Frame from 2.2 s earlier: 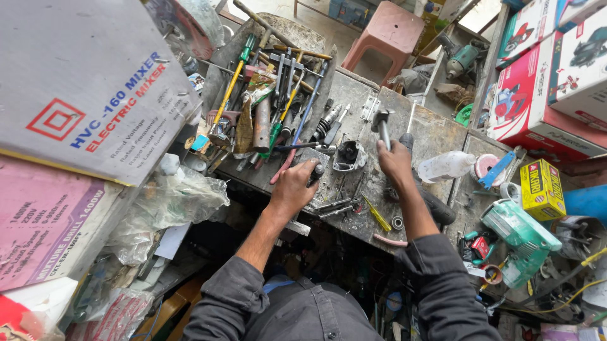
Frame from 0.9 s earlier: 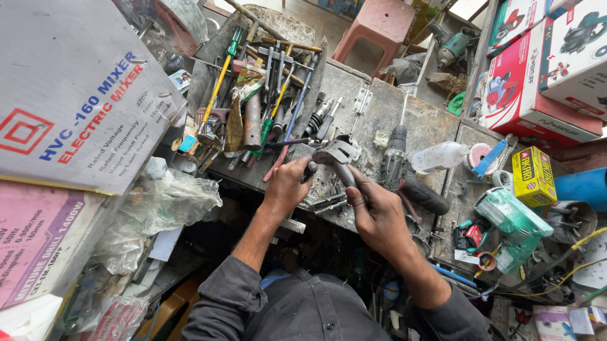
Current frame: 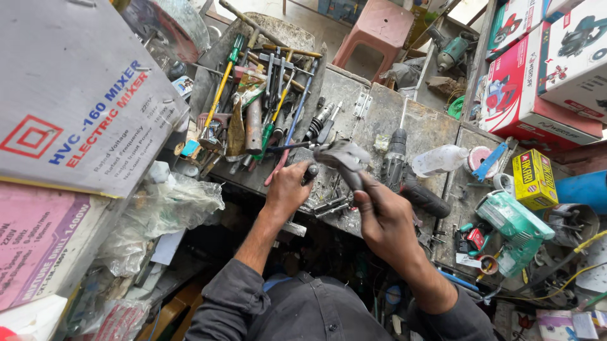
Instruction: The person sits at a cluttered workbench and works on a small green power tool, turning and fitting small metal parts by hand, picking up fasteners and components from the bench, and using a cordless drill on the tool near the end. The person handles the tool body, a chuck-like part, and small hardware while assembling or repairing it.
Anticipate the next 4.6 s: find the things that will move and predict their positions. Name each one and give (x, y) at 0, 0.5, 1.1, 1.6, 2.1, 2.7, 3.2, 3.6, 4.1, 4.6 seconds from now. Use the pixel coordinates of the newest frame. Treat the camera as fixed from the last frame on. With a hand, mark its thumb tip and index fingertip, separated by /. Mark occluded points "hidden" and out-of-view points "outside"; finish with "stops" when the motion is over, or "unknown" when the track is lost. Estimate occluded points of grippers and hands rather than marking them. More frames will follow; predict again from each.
claw hammer: (348, 172) (374, 169) (390, 160) (371, 168) (367, 169) (368, 177) stops
silver metal cylinder sleeve: (308, 177) (308, 176) (300, 170) (322, 192) (331, 201) (350, 221) (307, 180) (325, 180) hidden hidden
small dark gear: (313, 170) (313, 170) (307, 169) (336, 200) (350, 209) (369, 230) (365, 236) (387, 253) (386, 263) (404, 245)
left hand: (314, 180)/(313, 162) (313, 180)/(311, 161) (311, 178)/(307, 162) (326, 203)/(328, 185) (347, 219)/(337, 195) (367, 245)/(356, 216) (311, 185)/(310, 171) (320, 188)/(325, 178) (315, 190)/(321, 180) (351, 201)/(350, 184)
right hand: (361, 194)/(358, 176) (372, 194)/(369, 181) (389, 183)/(391, 163) (370, 188)/(378, 166) (358, 190)/(366, 169) (375, 229)/(368, 225) (374, 238)/(364, 232) (391, 260)/(389, 251) (388, 271)/(387, 264) (406, 252)/(407, 245)

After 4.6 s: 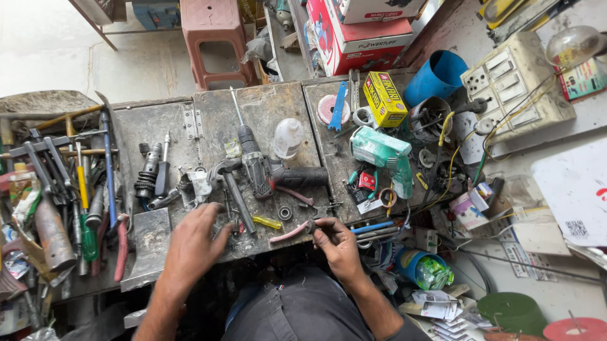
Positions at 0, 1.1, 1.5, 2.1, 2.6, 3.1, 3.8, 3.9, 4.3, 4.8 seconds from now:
small dark gear: (311, 227) (353, 196) hidden hidden hidden hidden hidden hidden hidden hidden
pink-handled pliers: (305, 210) (305, 210) (305, 210) (306, 205) (156, 198) (49, 201) (59, 199) stops
left hand: (230, 226)/(220, 210) (276, 218)/(274, 208) (281, 228)/(275, 215) (298, 220)/(293, 223) (162, 231)/(155, 231) (56, 245)/(51, 245) (106, 270)/(86, 266) (122, 276)/(107, 271) (228, 244)/(217, 234) (271, 241)/(261, 225)
right hand: (315, 233)/(314, 225) (352, 202)/(352, 196) (312, 234)/(307, 220) (316, 218)/(313, 207) (287, 226)/(283, 215) (238, 236)/(241, 217) (331, 205)/(335, 202) (359, 196)/(364, 195) (419, 174)/(424, 175) (429, 168)/(430, 163)

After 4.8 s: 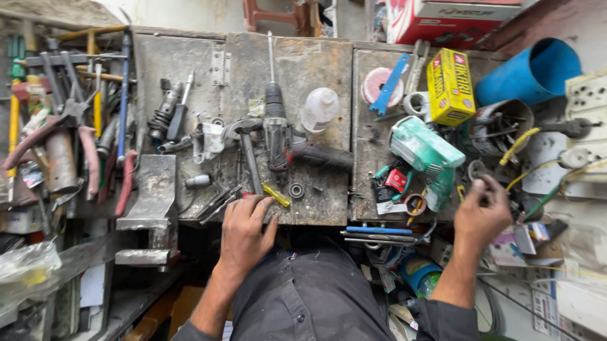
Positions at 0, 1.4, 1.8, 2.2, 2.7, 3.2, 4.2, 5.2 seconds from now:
ring-shaped ball bearing: (296, 190) (285, 200) (264, 186) hidden hidden hidden (190, 162) (190, 162)
whitish metal gear housing: (209, 140) (209, 140) (209, 140) (209, 140) (209, 140) (218, 135) (197, 101) (200, 111)
left hand: (275, 216)/(269, 197) (294, 221)/(288, 193) (266, 188)/(264, 178) (184, 149)/(188, 144) (211, 148)/(208, 137) (220, 157)/(215, 112) (222, 124)/(185, 72) (216, 139)/(189, 84)
right hand: (478, 183)/(481, 177) (309, 198)/(302, 197) (306, 196)/(298, 193) (339, 197)/(335, 191) (359, 191)/(357, 184) (347, 193)/(345, 185) (356, 201)/(355, 193) (352, 197)/(351, 190)

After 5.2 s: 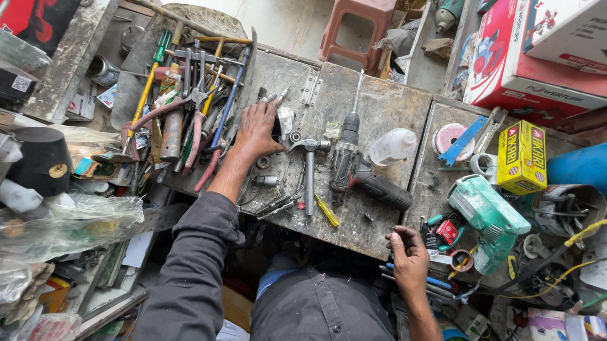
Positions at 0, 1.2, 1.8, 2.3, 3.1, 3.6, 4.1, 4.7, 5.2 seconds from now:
small dark gear: hidden hidden (363, 224) (364, 226) (359, 230) (360, 234) (361, 240) (363, 243) (361, 235)
left hand: (285, 149)/(279, 97) (332, 220)/(330, 202) (333, 214)/(331, 197) (344, 224)/(346, 206) (347, 237)/(369, 205) (347, 241)/(367, 203) (349, 247)/(368, 208) (351, 250)/(364, 209) (351, 241)/(364, 213)
right hand: (395, 236)/(395, 229) (373, 232)/(379, 222) (366, 228)/(362, 220) (365, 231)/(363, 220) (355, 241)/(358, 219) (359, 248)/(360, 225) (359, 254)/(361, 230) (360, 258)/(364, 233) (359, 247)/(361, 231)

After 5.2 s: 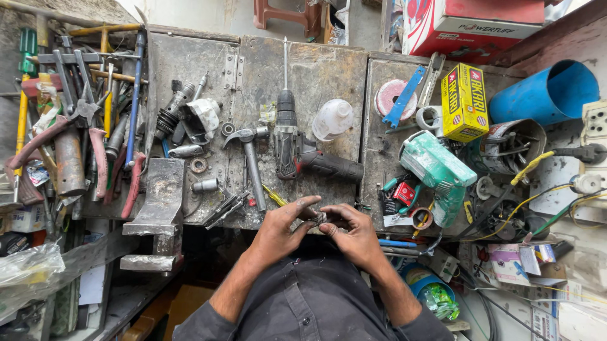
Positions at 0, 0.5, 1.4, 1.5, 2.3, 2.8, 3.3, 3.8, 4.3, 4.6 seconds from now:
claw hammer: (251, 165) (251, 165) (251, 165) (251, 165) (251, 165) (251, 165) (248, 149) (224, 145) (61, 110) (61, 119)
small dark gear: (320, 218) (324, 209) (318, 200) stops
green power tool body: (437, 170) (437, 170) (433, 164) (433, 164) (488, 206) (401, 225) (405, 244) (427, 252) (383, 232) (320, 229)
left hand: (311, 225)/(317, 195) (300, 210)/(298, 193) (288, 195)/(289, 181) (288, 195)/(289, 181) (280, 204)/(275, 186) (272, 196)/(265, 180) (273, 174)/(250, 143) (237, 167)/(218, 138) (93, 129)/(50, 110) (102, 146)/(65, 139)
right hand: (321, 228)/(321, 211) (320, 217)/(323, 201) (427, 182)/(453, 169) (425, 183)/(446, 169) (479, 223)/(500, 213) (402, 246)/(417, 227) (403, 262)/(415, 249) (431, 269)/(441, 255) (385, 249)/(396, 234) (321, 255)/(335, 228)

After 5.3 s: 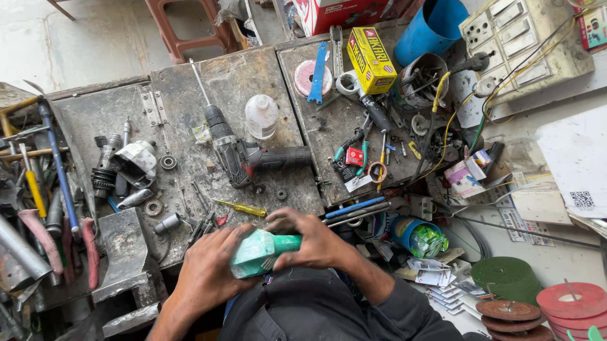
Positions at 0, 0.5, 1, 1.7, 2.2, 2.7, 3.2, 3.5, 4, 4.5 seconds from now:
green power tool body: (260, 252) (244, 251) (244, 251) (241, 252) (243, 250) (245, 249) (243, 250) (249, 248) (244, 252) (240, 263)
left hand: (256, 280)/(251, 220) (242, 279)/(223, 227) (243, 279)/(223, 229) (241, 280)/(221, 229) (241, 278)/(222, 226) (245, 277)/(224, 224) (243, 276)/(222, 226) (246, 275)/(227, 228) (243, 280)/(222, 231) (242, 292)/(220, 241)
right hand: (277, 261)/(275, 219) (355, 175)/(360, 169) (345, 176)/(356, 167) (334, 188)/(331, 181) (351, 176)/(352, 172) (316, 189)/(322, 173) (390, 160)/(391, 158) (389, 157)/(392, 153) (280, 174)/(283, 145) (276, 174)/(267, 142)

